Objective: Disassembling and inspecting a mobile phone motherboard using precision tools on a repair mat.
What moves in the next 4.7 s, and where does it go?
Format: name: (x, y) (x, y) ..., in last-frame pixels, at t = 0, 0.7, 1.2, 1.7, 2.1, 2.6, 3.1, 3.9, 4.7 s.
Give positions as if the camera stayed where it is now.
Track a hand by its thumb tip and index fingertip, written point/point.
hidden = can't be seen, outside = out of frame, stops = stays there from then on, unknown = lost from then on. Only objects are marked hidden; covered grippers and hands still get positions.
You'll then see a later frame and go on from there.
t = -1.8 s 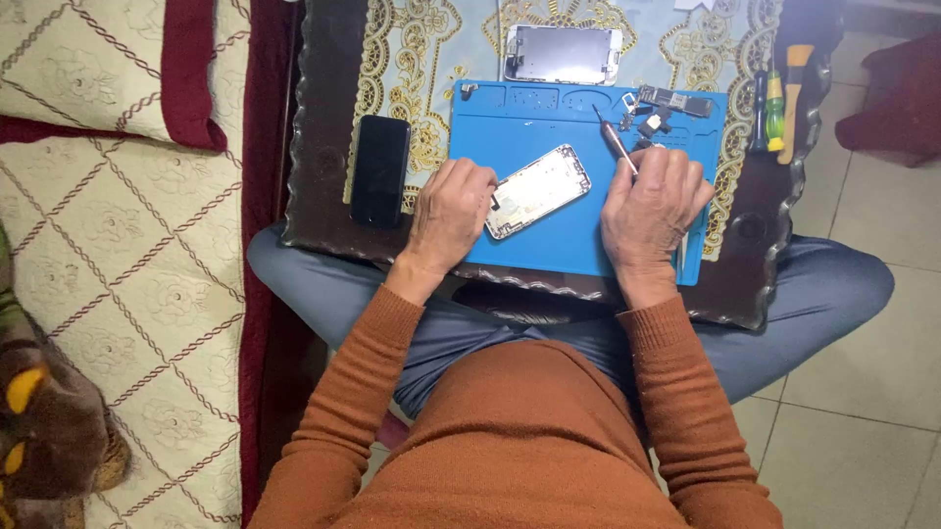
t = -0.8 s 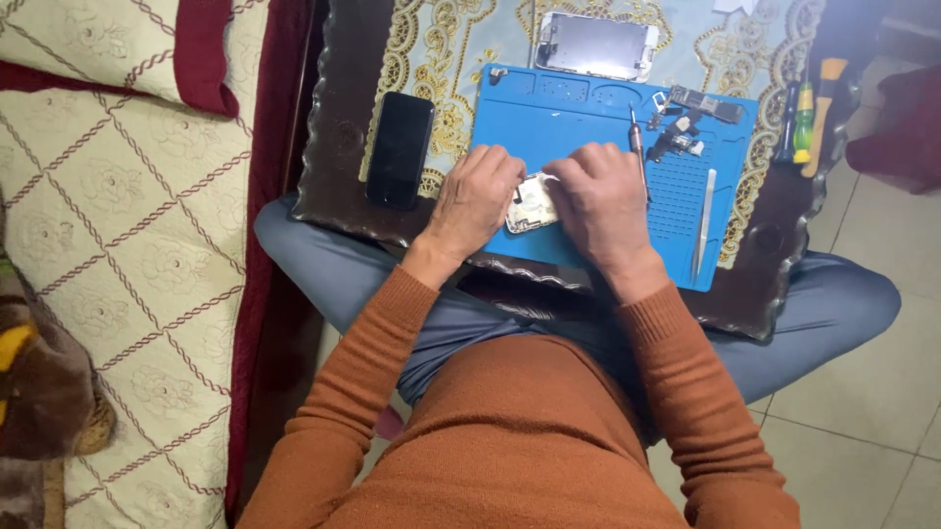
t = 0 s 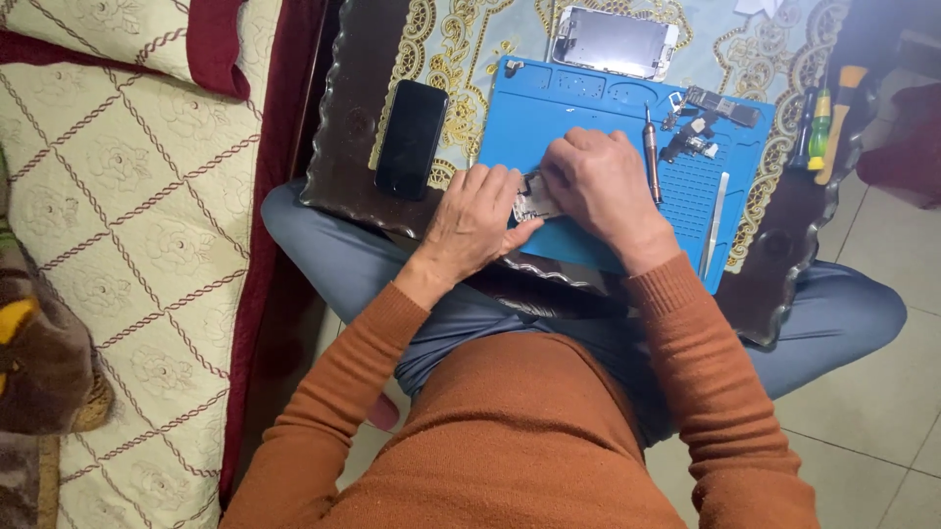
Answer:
left hand: (543, 217)/(516, 170) (546, 218)/(524, 181) (547, 216)/(526, 182) (518, 184)/(519, 173) (522, 176)/(521, 177) (523, 176)/(522, 177) (526, 176)/(527, 174) stops

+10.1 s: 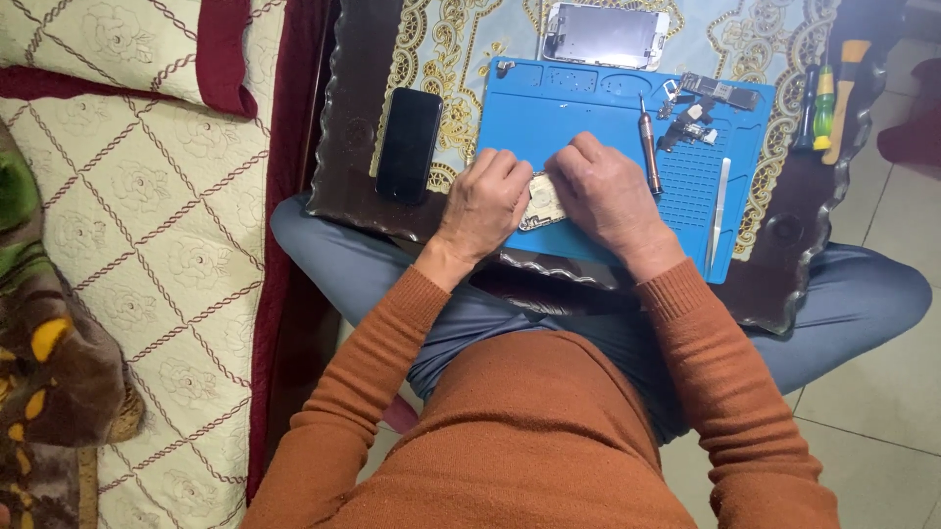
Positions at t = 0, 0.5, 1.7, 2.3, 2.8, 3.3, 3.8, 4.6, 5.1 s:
silver phone back housing: (545, 198) (546, 201) (548, 201) (544, 205) (576, 186) (577, 181) stops
copper-colored precision screwdriver: (648, 147) (648, 147) (648, 147) (648, 147) (648, 147) (655, 151) (665, 153) (586, 204) (582, 203)
left hand: (525, 177)/(517, 185) (524, 177)/(518, 187) (520, 174)/(523, 182) (521, 174)/(520, 185) (533, 176)/(528, 177) stops
right hand: (554, 168)/(567, 172) (552, 168)/(563, 172) (555, 163)/(565, 173) (553, 166)/(561, 172) (652, 155)/(648, 150) (644, 188)/(665, 175) (667, 186)/(680, 184) (603, 225)/(596, 213) (600, 220)/(592, 211)

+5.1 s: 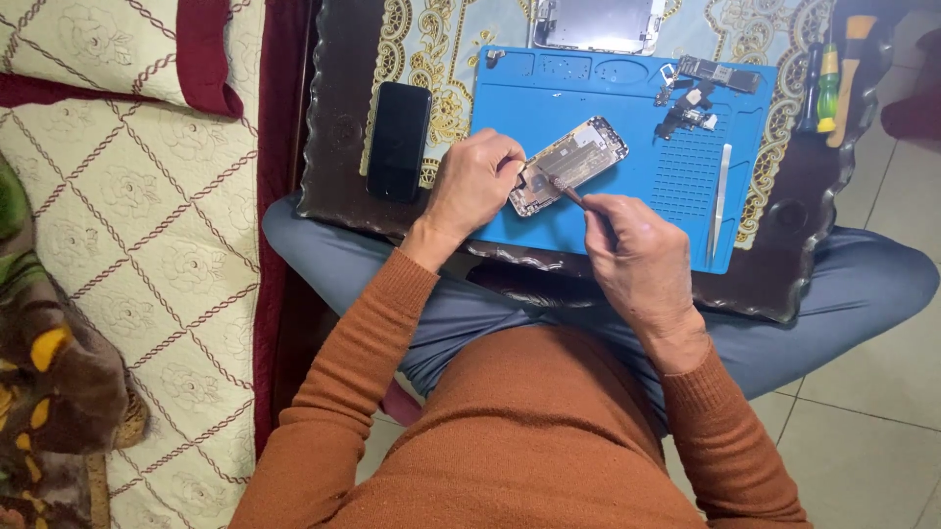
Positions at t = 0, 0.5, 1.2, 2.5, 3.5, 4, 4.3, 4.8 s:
copper-colored precision screwdriver: (572, 195) (568, 193) (568, 192) (573, 193) (562, 196) (610, 195) (613, 200) (621, 204)
left hand: (517, 167)/(522, 166) (516, 168)/(521, 167) (517, 169)/(522, 168) (521, 168)/(525, 168) (523, 169)/(527, 165) (553, 214)/(510, 170) (545, 209)/(514, 168) (532, 204)/(515, 167)
right hand: (593, 211)/(585, 202) (590, 208)/(580, 200) (588, 206)/(579, 198) (580, 206)/(586, 196) (575, 212)/(582, 224) (628, 217)/(617, 222) (634, 219)/(624, 218) (640, 223)/(629, 216)

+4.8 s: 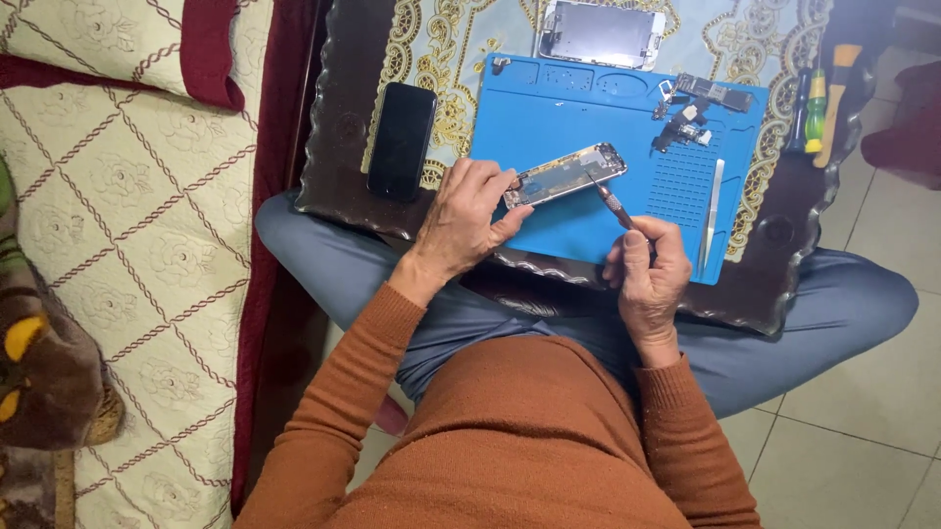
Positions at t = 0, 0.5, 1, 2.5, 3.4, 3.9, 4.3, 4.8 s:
silver phone back housing: (563, 176) (584, 174) (580, 173) (577, 185) stops
copper-colored precision screwdriver: (617, 210) (628, 216) (606, 215) (593, 148) (609, 141) (602, 141) (600, 136) (592, 152)
left hand: (530, 208)/(514, 171) (545, 202)/(544, 178) (547, 201)/(544, 178) (535, 196)/(537, 182) (560, 135)/(569, 111) (546, 148)/(552, 131) (542, 149)/(549, 132) (538, 134)/(541, 130)
right hand: (633, 229)/(623, 222) (644, 237)/(644, 218) (619, 242)/(618, 225) (601, 164)/(595, 148) (618, 161)/(615, 142) (612, 158)/(606, 140) (610, 153)/(604, 135) (612, 171)/(610, 154)

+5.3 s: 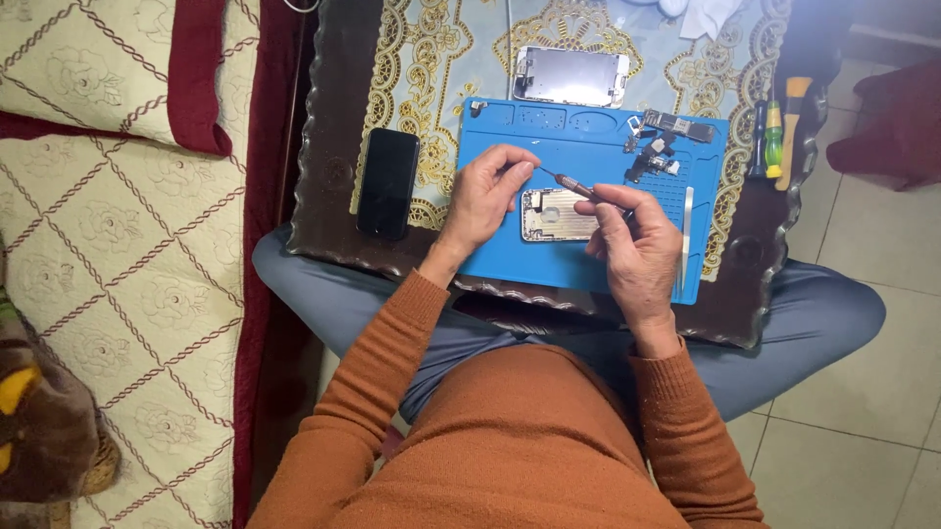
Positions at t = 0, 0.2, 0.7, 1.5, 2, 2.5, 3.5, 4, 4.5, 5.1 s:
silver phone back housing: (569, 216) (569, 216) (569, 216) (569, 216) (569, 216) (569, 216) (581, 196) stops
copper-colored precision screwdriver: (578, 188) (577, 188) (572, 193) (570, 195) (570, 196) (571, 197) (584, 216) (569, 213) stops
left hand: (528, 166)/(536, 163) (529, 168)/(536, 165) (533, 173)/(533, 171) (521, 163)/(527, 173) (522, 164)/(527, 176) (520, 163)/(530, 175) (555, 227)/(532, 183) stops
right hand: (600, 205)/(596, 190) (598, 204)/(594, 189) (592, 209)/(590, 194) (587, 211)/(585, 196) (589, 213)/(585, 199) (592, 210)/(588, 197) (602, 238)/(597, 221) (581, 228)/(575, 214) stops

